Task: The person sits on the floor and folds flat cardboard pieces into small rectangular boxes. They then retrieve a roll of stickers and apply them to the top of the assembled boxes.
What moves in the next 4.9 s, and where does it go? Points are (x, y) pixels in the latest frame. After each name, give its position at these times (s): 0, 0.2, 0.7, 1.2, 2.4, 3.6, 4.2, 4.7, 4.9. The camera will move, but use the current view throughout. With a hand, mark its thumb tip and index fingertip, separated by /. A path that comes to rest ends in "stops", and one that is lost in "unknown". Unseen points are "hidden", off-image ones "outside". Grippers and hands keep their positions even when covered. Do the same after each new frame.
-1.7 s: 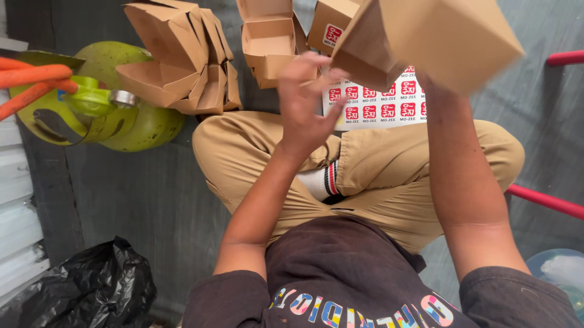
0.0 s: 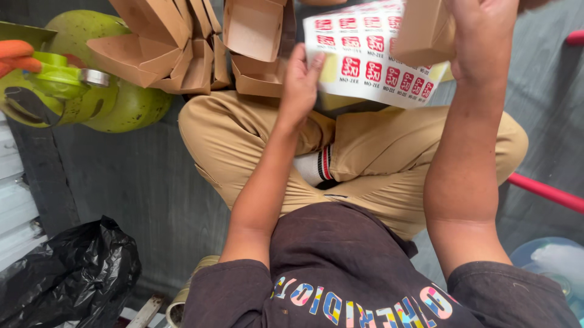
brown cardboard clamshell box: (427, 32) (442, 2) (383, 31) (418, 2) (388, 47) (388, 47) (388, 47) (418, 25) outside
sheet of red logo stickers: (370, 55) (335, 38) (283, 32) (293, 35) (307, 60) (280, 83) (259, 82) stops
single red MO-ZEE sticker: (350, 70) (328, 47) (281, 49) (248, 51) (262, 83) (312, 94) (287, 79) (295, 76) (295, 67)
left hand: (322, 58)/(325, 53) (284, 48)/(284, 31) (285, 77)/(277, 70) (251, 77)/(243, 62) (275, 91)/(277, 79) (249, 73)/(225, 64) (279, 85)/(274, 81) (279, 84)/(280, 78) (281, 74)/(284, 67)
right hand: outside (420, 16)/outside (441, 23)/(429, 17) (386, 41)/(381, 10) (287, 98)/(291, 80) (303, 91)/(313, 89) (320, 63)/(320, 52) outside outside

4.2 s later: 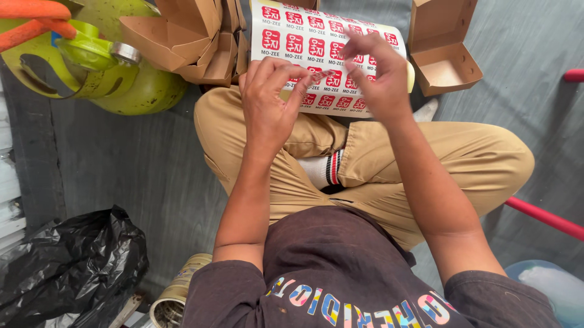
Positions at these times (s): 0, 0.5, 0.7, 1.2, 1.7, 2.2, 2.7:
brown cardboard clamshell box: (443, 50) (436, 43) outside (463, 7) (480, 9) (472, 13) outside
single red MO-ZEE sticker: (319, 75) (327, 73) (328, 64) outside outside outside outside
left hand: (310, 79)/(306, 75) (310, 79)/(311, 73) (314, 69)/(316, 63) (394, 16)/(398, 14) (416, 5)/(409, 13) (453, 64)/outside (429, 97)/(426, 11)
right hand: (349, 65)/(350, 53) outside outside (425, 43)/(426, 36) (410, 47)/(435, 2) (427, 56)/(446, 7) (466, 17)/outside

